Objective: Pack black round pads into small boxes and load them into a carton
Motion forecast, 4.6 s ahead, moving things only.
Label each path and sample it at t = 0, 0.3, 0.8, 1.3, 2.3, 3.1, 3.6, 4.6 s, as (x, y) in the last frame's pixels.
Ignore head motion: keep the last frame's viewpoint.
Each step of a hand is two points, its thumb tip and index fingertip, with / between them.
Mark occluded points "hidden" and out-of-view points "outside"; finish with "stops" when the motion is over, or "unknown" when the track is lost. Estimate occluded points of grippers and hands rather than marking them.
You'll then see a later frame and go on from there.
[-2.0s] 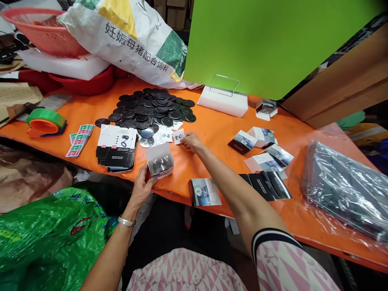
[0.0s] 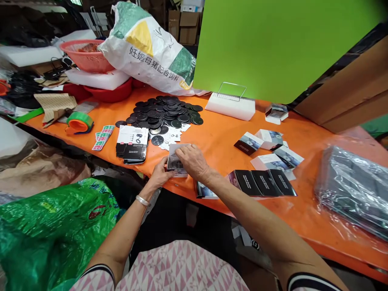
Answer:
small printed box: (177, 161) (177, 161) (177, 161) (178, 163) (177, 165) (178, 165) (178, 167) (204, 172)
small printed box: (205, 191) (205, 191) (205, 191) (205, 191) (205, 191) (205, 191) (205, 191) (217, 174)
left hand: (179, 173)/(175, 160) (178, 174)/(174, 160) (178, 173)/(174, 160) (176, 173)/(174, 158) (179, 173)/(176, 159) (180, 173)/(176, 158) (179, 175)/(174, 160) (199, 166)/(199, 158)
right hand: (178, 155)/(177, 157) (174, 158)/(174, 158) (174, 160)/(175, 162) (185, 156)/(179, 153) (180, 168)/(175, 161) (190, 169)/(181, 165) (185, 182)/(185, 169) (224, 182)/(225, 171)

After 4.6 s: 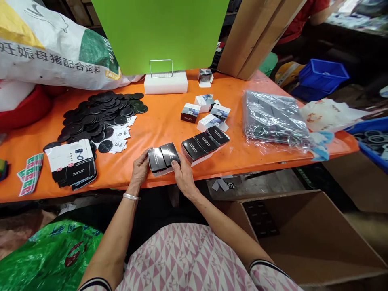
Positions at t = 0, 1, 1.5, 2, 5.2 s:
small printed box: (156, 160) (153, 147) (152, 142) (260, 165) (249, 198)
small printed box: (170, 155) (169, 146) (166, 144) (277, 183) (249, 205)
row of small printed boxes: (205, 143) (203, 148) (193, 147) (327, 227) (262, 220)
left hand: (152, 157)/(151, 149) (157, 155)/(155, 149) (163, 159)/(162, 147) (286, 188)/(287, 177) (323, 244)/(324, 251)
right hand: (174, 161)/(174, 150) (221, 160)/(226, 152) (203, 161)/(214, 149) (351, 251)/(342, 241) unknown

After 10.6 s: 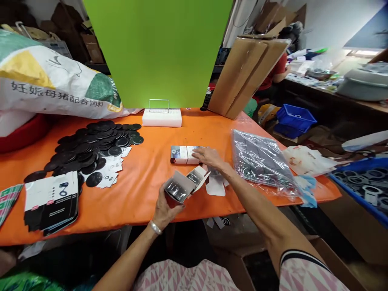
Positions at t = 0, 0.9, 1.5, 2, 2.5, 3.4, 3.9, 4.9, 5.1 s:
small printed box: (178, 188) (169, 189) (169, 189) (169, 189) (169, 189) (169, 189) (169, 189) (167, 193) (170, 193)
black round pad: hidden hidden hidden (116, 191) (143, 221) hidden hidden hidden hidden
white instruction card: hidden (108, 174) (108, 174) (108, 174) (129, 174) (160, 219) (164, 218) hidden hidden
left hand: (180, 203)/(165, 181) (101, 178)/(97, 173) (111, 165)/(112, 162) (119, 184)/(125, 181) (133, 179)/(131, 176) (152, 215)/(151, 216) (157, 214)/(159, 208) (169, 206)/(164, 188) (169, 207)/(164, 188)
right hand: (193, 153)/(192, 153) (154, 222)/(143, 219) (148, 222)/(146, 215) (147, 218)/(145, 208) (142, 217)/(144, 220) (163, 219)/(162, 214) (166, 216)/(165, 211) (167, 184)/(168, 186) (168, 190)/(169, 190)

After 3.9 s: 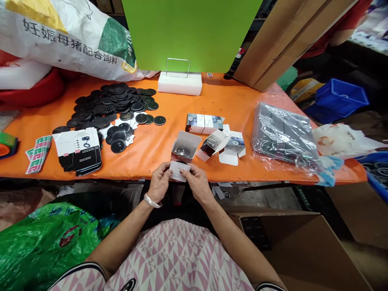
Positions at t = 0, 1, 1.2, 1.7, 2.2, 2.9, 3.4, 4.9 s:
small printed box: (185, 147) (182, 153) (184, 155) (183, 154) (178, 155) (176, 160) (174, 163) (175, 164)
left hand: (172, 168)/(173, 165) (183, 165)/(179, 150) (182, 165)/(179, 150) (182, 165)/(179, 149) (174, 167)/(174, 151) (169, 158)/(171, 150) (177, 170)/(172, 152) (174, 172)/(172, 153)
right hand: (181, 170)/(180, 167) (183, 145)/(183, 147) (183, 151)/(183, 153) (184, 154)/(183, 154) (193, 157)/(184, 153) (184, 162)/(174, 153) (175, 171)/(173, 159) (184, 171)/(174, 161)

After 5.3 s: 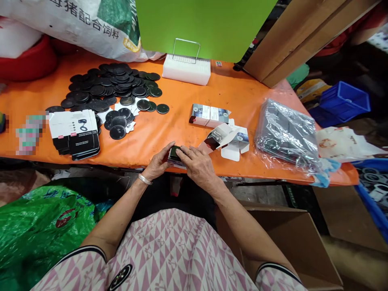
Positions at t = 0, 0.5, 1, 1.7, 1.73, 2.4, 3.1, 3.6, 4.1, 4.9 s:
small printed box: (178, 155) (180, 155) (212, 163) (266, 161) stops
small printed box: (219, 137) (219, 137) (219, 137) (217, 134) (214, 134) (200, 141) stops
black round pad: hidden hidden hidden hidden hidden (149, 106) (174, 158) (174, 159) (174, 159) hidden
white instruction card: hidden hidden hidden hidden hidden hidden hidden hidden (115, 105) (173, 159)
left hand: (175, 163)/(175, 141) (179, 158)/(179, 141) (181, 165)/(179, 145) (177, 159)/(177, 153) (174, 157)/(175, 151) (144, 110)/(149, 100) (136, 121)/(137, 122) (125, 111)/(119, 108) (109, 99)/(110, 101) (166, 154)/(162, 157)
right hand: (185, 159)/(176, 149) (183, 164)/(184, 148) (221, 168)/(222, 155) (221, 134)/(218, 133) (220, 133)/(214, 134) (220, 146)/(218, 142) (173, 157)/(172, 158) (173, 158)/(173, 157) (173, 158)/(172, 157) (183, 155)/(172, 159)

